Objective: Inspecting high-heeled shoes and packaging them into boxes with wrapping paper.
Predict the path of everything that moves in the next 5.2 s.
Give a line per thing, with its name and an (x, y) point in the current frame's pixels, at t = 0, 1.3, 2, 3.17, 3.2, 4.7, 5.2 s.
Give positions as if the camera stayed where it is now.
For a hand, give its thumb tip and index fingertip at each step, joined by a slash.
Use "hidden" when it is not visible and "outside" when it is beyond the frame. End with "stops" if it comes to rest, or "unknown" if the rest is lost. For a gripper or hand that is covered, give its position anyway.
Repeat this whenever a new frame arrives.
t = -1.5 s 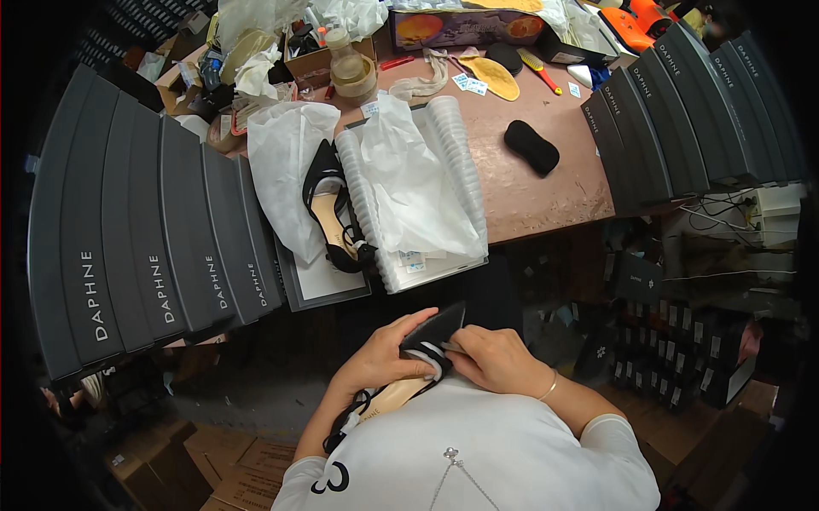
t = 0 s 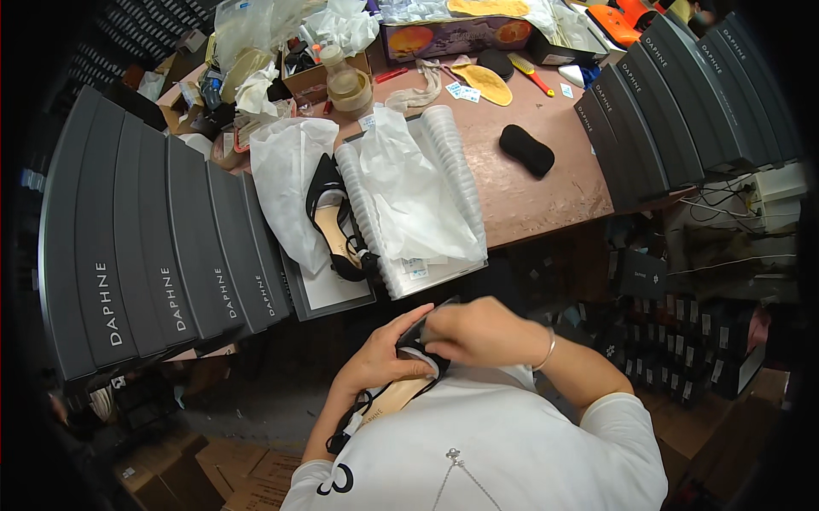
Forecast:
black high-heeled shoe: (397, 377) (304, 224) (423, 205) (417, 239) (417, 238) (464, 190) (496, 183)
black high-heeled shoe: (335, 222) (335, 222) (329, 216) (359, 265) (359, 264) (332, 220) (332, 220)
small tan cleaning eraser block: (426, 340) hidden (459, 68) stops
white translucent shoe bag: (407, 189) (407, 189) (407, 189) (407, 189) (407, 189) (407, 189) (407, 46)
left hand: (436, 374)/(429, 307) (329, 195)/(362, 187) (324, 262)/(343, 235) (317, 268)/(375, 259) (317, 269)/(375, 260) (386, 156)/(354, 108) (347, 42)/(320, 70)
right hand: (436, 322)/(441, 312) (425, 147)/(417, 87) (445, 244)/(430, 210) (471, 296)/(431, 270) (468, 301)/(431, 273) (518, 280)/(506, 260) (510, 286)/(509, 263)

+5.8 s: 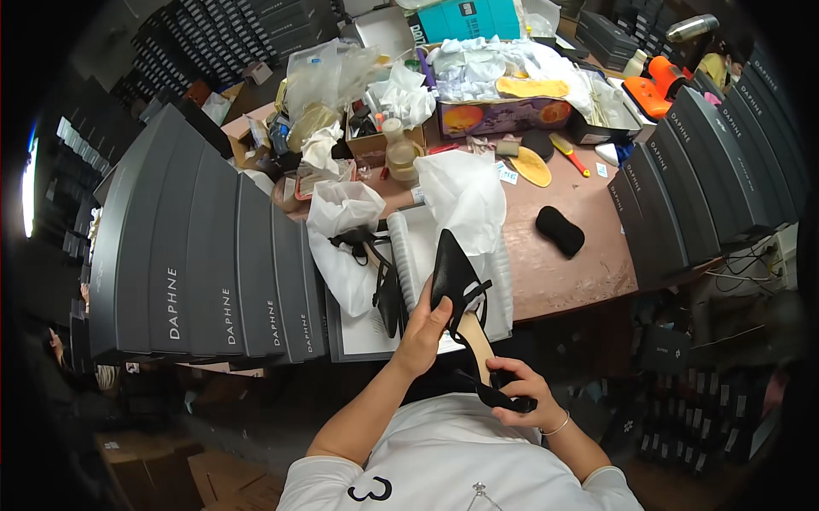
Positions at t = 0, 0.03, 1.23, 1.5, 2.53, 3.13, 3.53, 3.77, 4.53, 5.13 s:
black high-heeled shoe: (471, 326) (469, 327) (439, 366) (424, 334) (429, 302) (436, 309) (458, 357) (461, 360) (462, 352) (460, 352)
small tan cleaning eraser block: (508, 148) (508, 148) (508, 148) (508, 148) (508, 148) (524, 172) (495, 391) (470, 396) (466, 395) (474, 385)
left hand: (446, 298)/(449, 272) (445, 300)/(446, 273) (442, 362)/(457, 333) (445, 378)/(445, 350) (452, 352)/(442, 337) (459, 364)/(451, 343) (476, 416)/(466, 390) (478, 416)/(468, 391) (478, 406)/(470, 385) (475, 409)/(467, 387)
right hand: (494, 414)/(497, 399) (492, 414)/(495, 400) (477, 385)/(473, 337) (470, 369)/(486, 327) (534, 193)/(535, 191) (525, 178)/(520, 172) (491, 399)/(493, 383) (482, 402)/(476, 388) (484, 397)/(476, 392) (490, 382)/(483, 376)

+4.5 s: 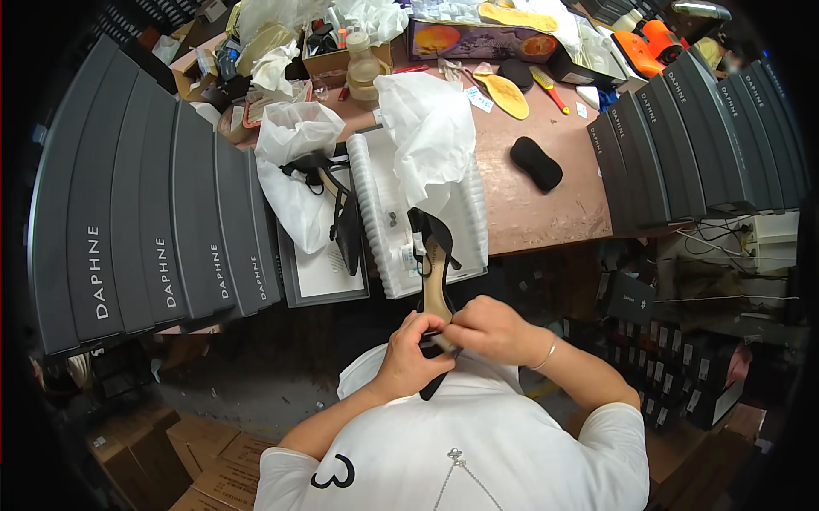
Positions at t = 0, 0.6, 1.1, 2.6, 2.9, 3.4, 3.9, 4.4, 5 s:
black high-heeled shoe: (435, 291) (433, 292) (436, 292) (424, 290) (423, 288) (424, 284) (420, 280) (403, 246) (445, 239)
small tan cleaning eraser block: (443, 341) (451, 330) (443, 344) (454, 330) (451, 336) (435, 341) (460, 311) (527, 173) (507, 125)
left hand: (455, 353)/(445, 329) (452, 356)/(442, 331) (452, 349)/(443, 328) (448, 353)/(437, 330) (448, 351)/(435, 329) (447, 348)/(435, 326) (444, 344)/(432, 321) (433, 311)/(418, 290) (391, 302)/(387, 253)
right hand: (463, 343)/(454, 338) (469, 327)/(462, 319) (467, 341)/(456, 333) (470, 331)/(458, 325) (467, 334)/(455, 328) (462, 336)/(451, 330) (473, 317)/(461, 309) (526, 181)/(529, 169) (500, 216)/(481, 170)

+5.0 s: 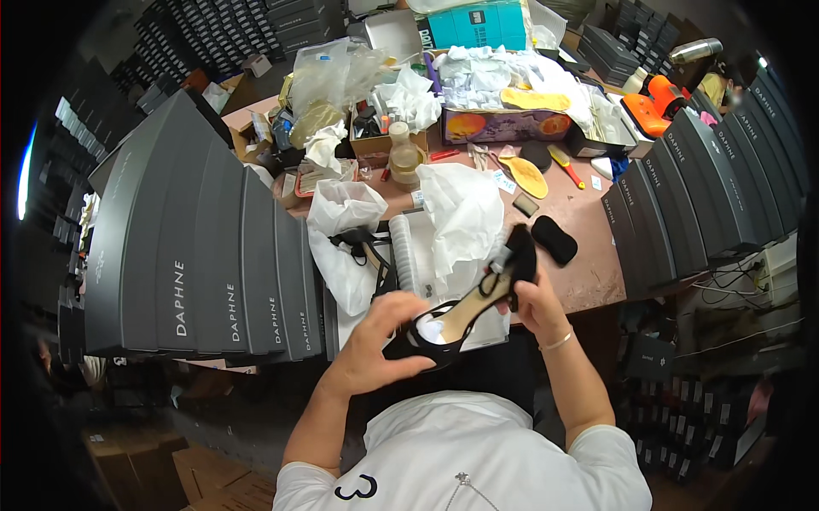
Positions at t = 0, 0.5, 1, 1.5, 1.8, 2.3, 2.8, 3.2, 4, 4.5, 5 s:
black high-heeled shoe: (467, 309) (456, 345) (421, 347) (554, 325) (525, 331) (537, 319) (538, 284) (559, 245) (522, 247) stops
black high-heeled shoe: (372, 262) (372, 262) (372, 262) (372, 262) (372, 262) (372, 262) (372, 262) (375, 265) (468, 296) (494, 328) (448, 337)
white translucent shoe bag: (462, 215) (462, 215) (462, 215) (463, 216) (483, 216) (508, 253) (541, 284) (558, 239) (523, 247) stops
white translucent shoe bag: (342, 236) (342, 236) (342, 236) (342, 236) (342, 236) (342, 236) (342, 236) (342, 236) (355, 239) (372, 254) (366, 279)
left hand: (421, 359)/(420, 319) (360, 316)/(372, 304) (365, 290)/(359, 269) (440, 236)/(433, 211) (482, 249)/(464, 249) (486, 257)/(490, 236) (547, 409)/(575, 395) (435, 302)/(398, 270) (343, 227)/(340, 200) (370, 289)/(370, 289) (389, 320)/(352, 298)
right hand: (513, 290)/(499, 251) (522, 327)/(505, 319) (467, 416)/(460, 351) (599, 354)/(554, 344) (575, 338)/(525, 326) (582, 338)/(563, 331) (536, 329)/(527, 306) (529, 259)/(531, 242) (550, 320)/(516, 314) (589, 345)/(511, 334) (509, 328)/(465, 324)

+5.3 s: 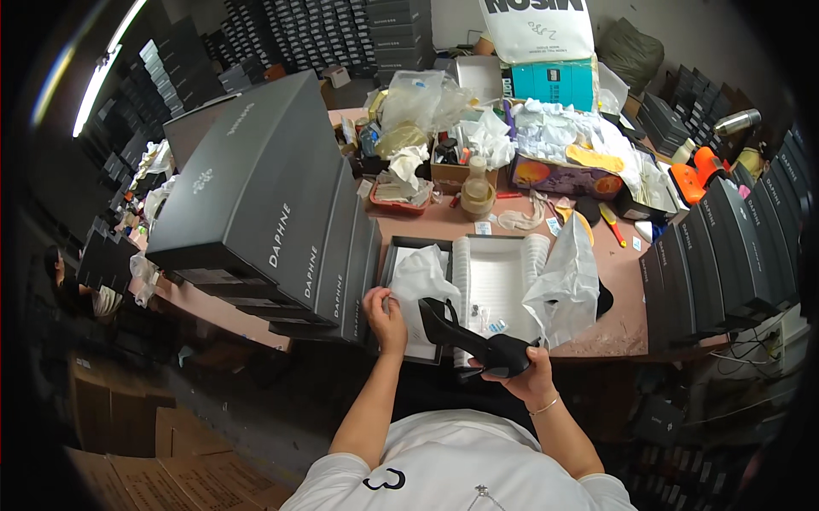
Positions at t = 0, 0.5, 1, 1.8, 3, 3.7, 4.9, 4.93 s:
black high-heeled shoe: (476, 342) (516, 324) (511, 333) (520, 312) (514, 294) (559, 308) (481, 309) (479, 309)
white translucent shoe bag: (421, 281) (462, 279) (456, 278) (517, 298) (515, 289) (547, 314) (475, 312) (473, 312)
left hand: (395, 297)/(389, 292) (423, 269)/(423, 267) (477, 311)/(486, 299) (489, 358)/(467, 320) (503, 390)/(501, 397) (521, 373)/(514, 339) (445, 356)/(449, 372) (449, 355)/(452, 367)
right hand: (532, 347)/(487, 341) (568, 340)/(546, 325) (558, 345)/(532, 330) (538, 329)/(536, 305) (504, 323)/(510, 290) (579, 329)/(556, 304) (477, 339)/(489, 323) (476, 346)/(489, 332)

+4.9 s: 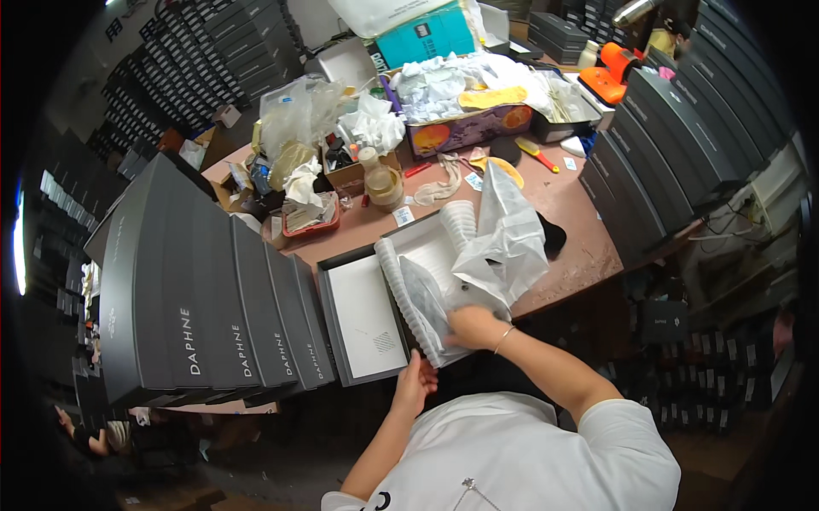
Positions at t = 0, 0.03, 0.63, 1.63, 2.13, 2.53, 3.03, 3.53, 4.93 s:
black high-heeled shoe: (503, 243) (503, 243) hidden (486, 222) (413, 319) (433, 265) (424, 277) (437, 278) hidden
white translucent shoe bag: (503, 243) (503, 243) (503, 243) (482, 221) (412, 319) (433, 265) (424, 277) (437, 278) hidden
white translucent shoe bag: (429, 304) (427, 305) (458, 315) hidden hidden hidden hidden hidden hidden
gray shoebox base with white lining: (442, 281) (442, 281) (442, 281) (442, 281) (442, 281) (442, 281) (442, 281) (442, 281) (490, 263)
gray DAPHNE shoebox lid: (365, 316) (365, 316) (365, 316) (365, 316) (365, 316) (365, 316) (365, 316) (355, 313) (498, 239)
white ribbed foam wrapping sheet: (435, 281) (433, 285) (414, 294) (462, 261) (462, 261) (462, 261) (461, 264) (439, 297) hidden
left hand: (418, 357)/(430, 369) (423, 354)/(431, 364) (413, 380)/(411, 372) (441, 265)/(443, 253) (366, 303)/(361, 279) (461, 276)/(431, 266) (457, 290)/(414, 267) (403, 320)/(387, 306) (431, 268)/(460, 254)
right hand: (442, 329)/(449, 307) (445, 336)/(453, 316) (431, 274)/(430, 254) (490, 184)/(470, 171) (520, 349)/(482, 295) (461, 306)/(472, 273) (479, 291)/(477, 295) (506, 238)/(511, 216) (513, 314)/(527, 236)

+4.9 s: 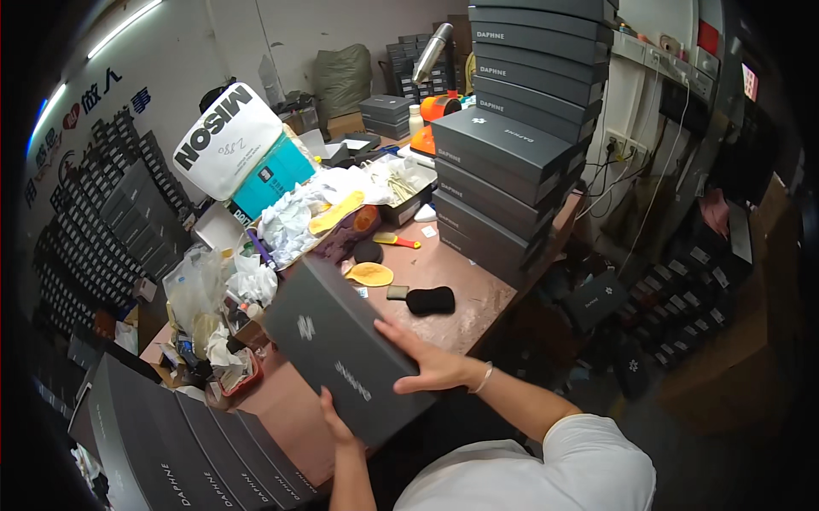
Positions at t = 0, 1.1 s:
gray shoebox base with white lining: (356, 364) (464, 168)
gray DAPHNE shoebox lid: (343, 347) (462, 138)
closed gray DAPHNE shoebox: (134, 441) (152, 427)
left hand: (324, 385)/(346, 363) (156, 492)/(126, 455)
right hand: (397, 393)/(381, 328) (234, 399)/(223, 377)

